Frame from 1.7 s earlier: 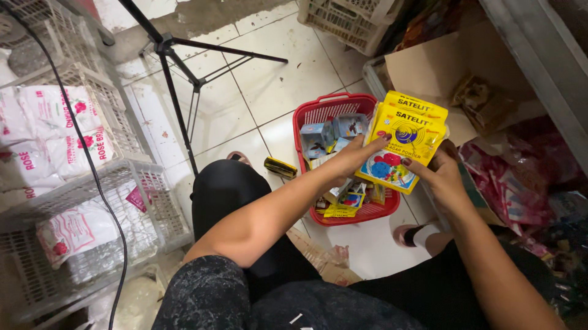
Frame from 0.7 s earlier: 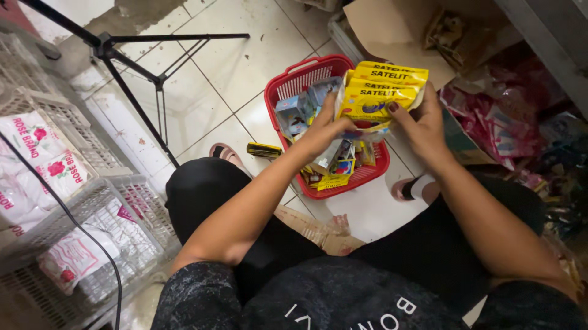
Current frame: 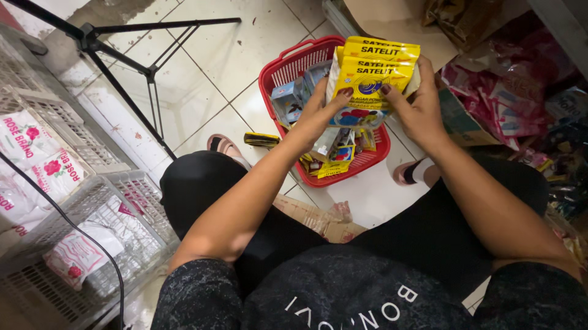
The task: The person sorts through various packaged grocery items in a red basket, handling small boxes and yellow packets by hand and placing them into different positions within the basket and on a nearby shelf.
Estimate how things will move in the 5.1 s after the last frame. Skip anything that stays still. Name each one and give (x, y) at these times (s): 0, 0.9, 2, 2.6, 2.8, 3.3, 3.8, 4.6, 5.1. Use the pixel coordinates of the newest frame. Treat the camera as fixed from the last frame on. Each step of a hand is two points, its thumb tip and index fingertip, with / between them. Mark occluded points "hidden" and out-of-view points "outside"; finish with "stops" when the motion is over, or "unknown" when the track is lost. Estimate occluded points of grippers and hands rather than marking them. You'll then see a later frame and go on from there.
red plastic basket: (322, 111) (322, 111) (322, 111) (322, 111) (322, 111) (322, 111) (326, 105) (320, 103) (313, 78)
stack of yellow Satelit packets in a carton sleeve: (372, 82) (360, 86) (371, 111) (395, 132) (399, 133) (400, 141) (399, 144) (388, 158) (389, 145)
yellow Satelit carton with packets: hidden hidden hidden (342, 121) (321, 113) stops
left hand: (347, 95)/(344, 72) (346, 99)/(339, 82) (348, 123)/(352, 102) (341, 139)/(342, 112) (339, 148)/(333, 133) (336, 155)/(332, 140) (340, 160)/(339, 144) (327, 176)/(349, 164) (332, 161)/(343, 141)
right hand: (384, 88)/(404, 56) (378, 94)/(390, 63) (386, 130)/(385, 97) (407, 142)/(408, 134) (408, 141)/(411, 134) (411, 147)/(411, 139) (405, 149)/(402, 142) (391, 159)/(395, 156) (378, 151)/(392, 152)

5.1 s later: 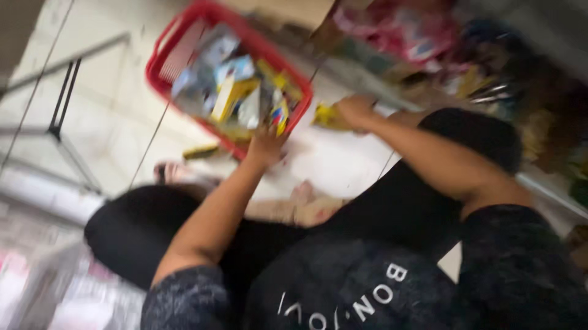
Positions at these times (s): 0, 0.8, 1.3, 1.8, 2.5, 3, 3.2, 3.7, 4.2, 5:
red plastic basket: (230, 81) (209, 95) stops
stack of yellow Satelit packets in a carton sleeve: (333, 116) (322, 124) (315, 123) stops
yellow Satelit carton with packets: (231, 96) (225, 97) (221, 95) (245, 82) (251, 90) (260, 98) (259, 97) stops
left hand: (287, 154)/(289, 129) (218, 129)/(206, 118) (215, 125)/(202, 118) (208, 106)/(196, 101) (214, 84)/(212, 85) (224, 89)/(227, 83) (226, 91)/(226, 84) (222, 95)/(216, 79) (226, 96)/(217, 80) (218, 93)/(220, 80)
right hand: (324, 127)/(339, 122) (323, 126)/(326, 122) (265, 118)/(262, 111) (242, 96)/(245, 92) (284, 103)/(258, 93) (266, 101)/(262, 84) (268, 102)/(263, 86) (266, 100)/(255, 81) (268, 106)/(259, 88) (266, 101)/(256, 84)

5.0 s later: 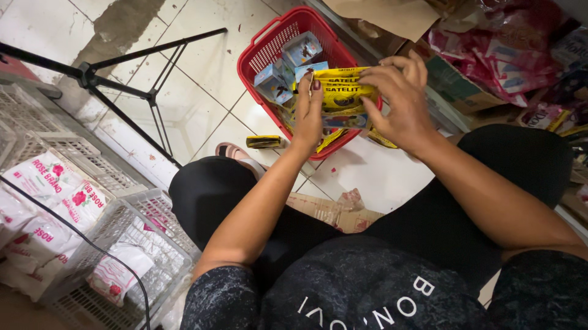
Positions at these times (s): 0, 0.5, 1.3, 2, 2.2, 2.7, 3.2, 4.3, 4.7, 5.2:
yellow Satelit carton with packets: (342, 97) (342, 91) (341, 96) (344, 96) (345, 96) (345, 96) (343, 96) (345, 97) (350, 92) (363, 81)
left hand: (317, 87)/(320, 77) (313, 81)/(316, 71) (316, 80)/(319, 75) (317, 80)/(320, 76) (317, 81)/(320, 75) (315, 80)/(317, 73) (315, 80)/(318, 72) (315, 87)/(322, 78) (329, 86)/(323, 73) (347, 108)/(341, 84)
right hand: (365, 101)/(364, 84) (360, 97)/(379, 51) (361, 100)/(369, 64) (364, 100)/(369, 68) (364, 101)/(369, 70) (364, 99)/(368, 69) (363, 100)/(368, 71) (363, 99)/(370, 70) (373, 89)/(374, 64) (383, 89)/(384, 72)

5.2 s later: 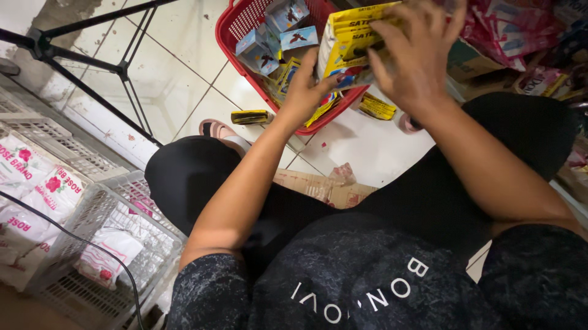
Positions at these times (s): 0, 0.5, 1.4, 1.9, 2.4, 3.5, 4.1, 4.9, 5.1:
yellow Satelit carton with packets: (356, 46) (365, 44) (234, 44) (184, 33) (128, 20) (147, 23) (165, 27) (243, 14) (270, 51)
fanned bunch of loose yellow Satelit packets: hidden hidden hidden hidden hidden hidden (312, 59) (368, 35) (373, 35)
left hand: (340, 77)/(332, 50) (328, 73)/(319, 43) (234, 32)/(228, 23) unknown
right hand: (379, 54)/(379, 34) (366, 76)/(361, 78) (361, 68)/(356, 47) (313, 85)/(303, 66) (304, 88)/(305, 86) (279, 104)/(279, 85) (329, 59)/(326, 20) (388, 38)/outside (393, 32)/outside

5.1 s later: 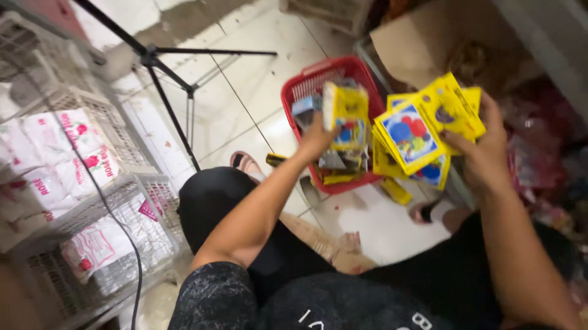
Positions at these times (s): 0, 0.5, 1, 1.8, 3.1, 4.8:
yellow Satelit carton with packets: (346, 116) (328, 143) (303, 158) stops
fanned bunch of loose yellow Satelit packets: (426, 130) (414, 134) (403, 125) (396, 127) (373, 93) (391, 111)
left hand: (338, 130)/(326, 117) (348, 135)/(334, 120) (355, 106)/(394, 124) (360, 113)/(364, 116) (347, 102)/(349, 88) (360, 123)/(361, 111)
right hand: (443, 133)/(471, 90) (430, 139)/(447, 99) (426, 119)/(438, 92) (419, 120)/(420, 101) (406, 117)/(407, 99) (435, 102)/(433, 88)

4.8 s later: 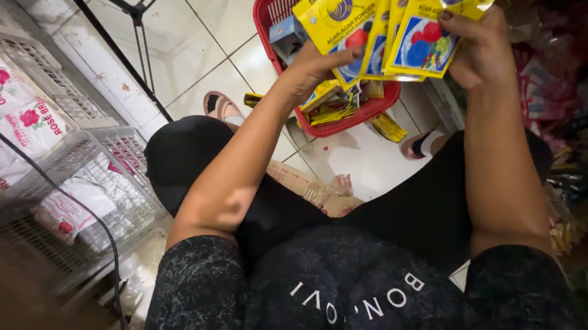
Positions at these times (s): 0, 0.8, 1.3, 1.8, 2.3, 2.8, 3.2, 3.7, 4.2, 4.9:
yellow Satelit carton with packets: (320, 93) (350, 74) (321, 77) (326, 76) (344, 25) (367, 70) (380, 85) (370, 75) (368, 75) (369, 68)
fanned bunch of loose yellow Satelit packets: (390, 32) (428, 30) (456, 29) (438, 17) (432, 0) outside outside outside outside outside
left hand: (350, 49)/(352, 33) (325, 64)/(317, 50) (315, 72)/(305, 65) (314, 64)/(314, 50) (325, 13)/(332, 12) (356, 28)/(363, 26) (369, 38)/(377, 43) (361, 24)/(367, 5) (370, 24)/outside (363, 31)/outside

